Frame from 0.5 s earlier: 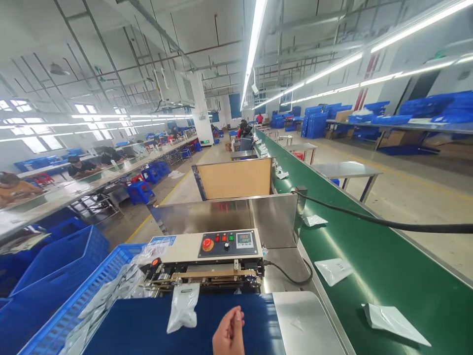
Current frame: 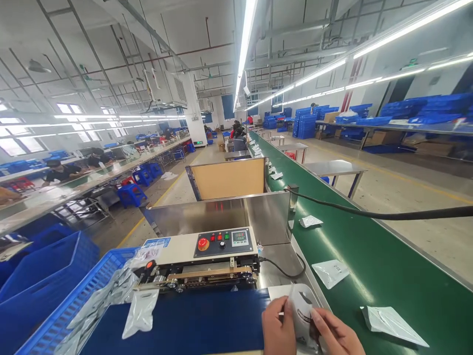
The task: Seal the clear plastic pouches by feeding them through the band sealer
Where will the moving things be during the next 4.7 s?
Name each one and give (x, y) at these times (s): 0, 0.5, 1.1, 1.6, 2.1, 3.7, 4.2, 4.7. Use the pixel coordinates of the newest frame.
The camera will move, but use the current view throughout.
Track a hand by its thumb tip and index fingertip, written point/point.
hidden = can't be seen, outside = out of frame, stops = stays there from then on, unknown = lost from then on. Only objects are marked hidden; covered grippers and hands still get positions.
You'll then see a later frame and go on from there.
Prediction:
clear plastic pouch: (304, 316) (264, 293) (225, 279) (225, 279) (225, 279) hidden hidden hidden
clear plastic pouch: (392, 324) (392, 324) (392, 324) outside outside (230, 278) stops
clear plastic pouch: (330, 272) (330, 272) (330, 272) (330, 272) (330, 272) (330, 272) outside outside
left hand: (292, 299)/(299, 302) (267, 281)/(267, 300) (205, 303)/(204, 302) (219, 311)/(217, 308) (233, 306)/(231, 305) (210, 301)/(205, 297) (242, 294)/(241, 291) (254, 302)/(252, 301)
right hand: (309, 310)/(303, 312) (284, 287)/(288, 295) (310, 290)/(310, 295) outside outside (345, 310)/(349, 317) outside unknown

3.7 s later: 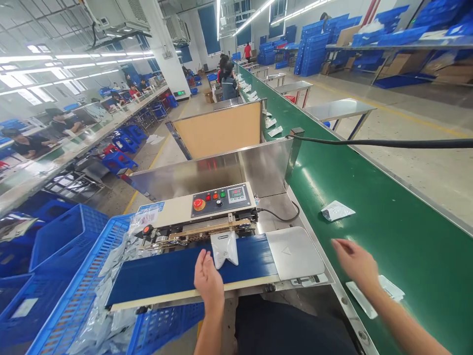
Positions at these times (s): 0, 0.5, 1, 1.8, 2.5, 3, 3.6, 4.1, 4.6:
clear plastic pouch: (377, 293) (379, 304) (359, 294) (283, 255) (157, 288) (157, 288) (157, 288) (157, 288) hidden
clear plastic pouch: (338, 210) (338, 210) (338, 210) (338, 210) (338, 210) (342, 225) (347, 242) (287, 251) (269, 246)
left hand: (211, 253)/(206, 249) (240, 245)/(239, 242) (252, 250)/(250, 247) (265, 238)/(270, 247) (211, 248)/(210, 247) unknown
right hand: (331, 242)/(332, 245) (379, 303)/(380, 297) unknown

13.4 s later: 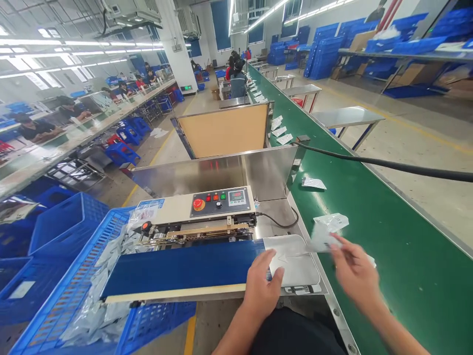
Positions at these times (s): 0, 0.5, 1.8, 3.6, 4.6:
clear plastic pouch: (323, 237) (267, 259) (197, 252) hidden hidden
clear plastic pouch: (370, 261) (370, 261) (381, 310) (196, 250) (196, 250)
clear plastic pouch: (334, 221) (334, 221) (334, 221) hidden (267, 250)
left hand: (280, 266)/(277, 252) (258, 244)/(258, 256) (216, 261)/(220, 259) (226, 254)/(229, 253) (258, 235)/(258, 248)
right hand: (330, 246)/(333, 250) (275, 242)/(279, 255) (386, 303)/(392, 318) unknown

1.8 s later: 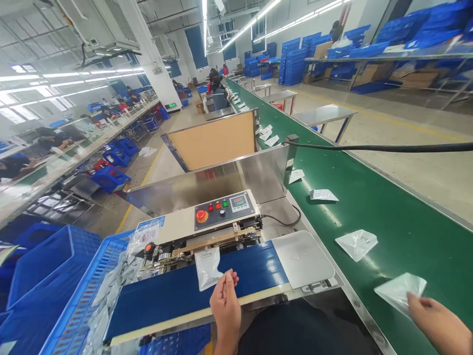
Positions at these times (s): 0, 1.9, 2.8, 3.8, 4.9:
clear plastic pouch: (401, 292) (206, 265) (206, 265) hidden hidden
clear plastic pouch: (356, 244) hidden (279, 252) (203, 265) (203, 265)
clear plastic pouch: (324, 195) (324, 195) (324, 195) (361, 252) (284, 265)
left hand: (230, 273)/(232, 271) (239, 264)/(240, 263) (266, 239)/(269, 252) (209, 275)/(208, 274) (275, 256)/(278, 255)

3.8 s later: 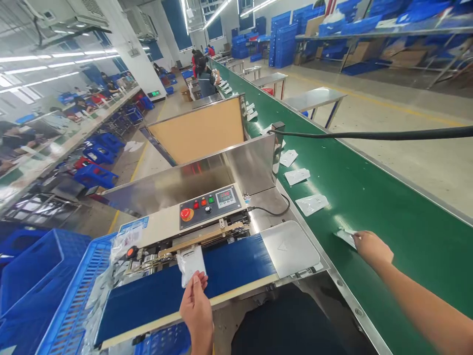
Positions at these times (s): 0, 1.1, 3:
clear plastic pouch: (346, 238) (271, 260) (179, 275)
left hand: (198, 274)/(198, 272) (262, 251)/(266, 249) (214, 258)/(216, 254)
right hand: (357, 234)/(353, 239) (276, 247)/(275, 243) unknown

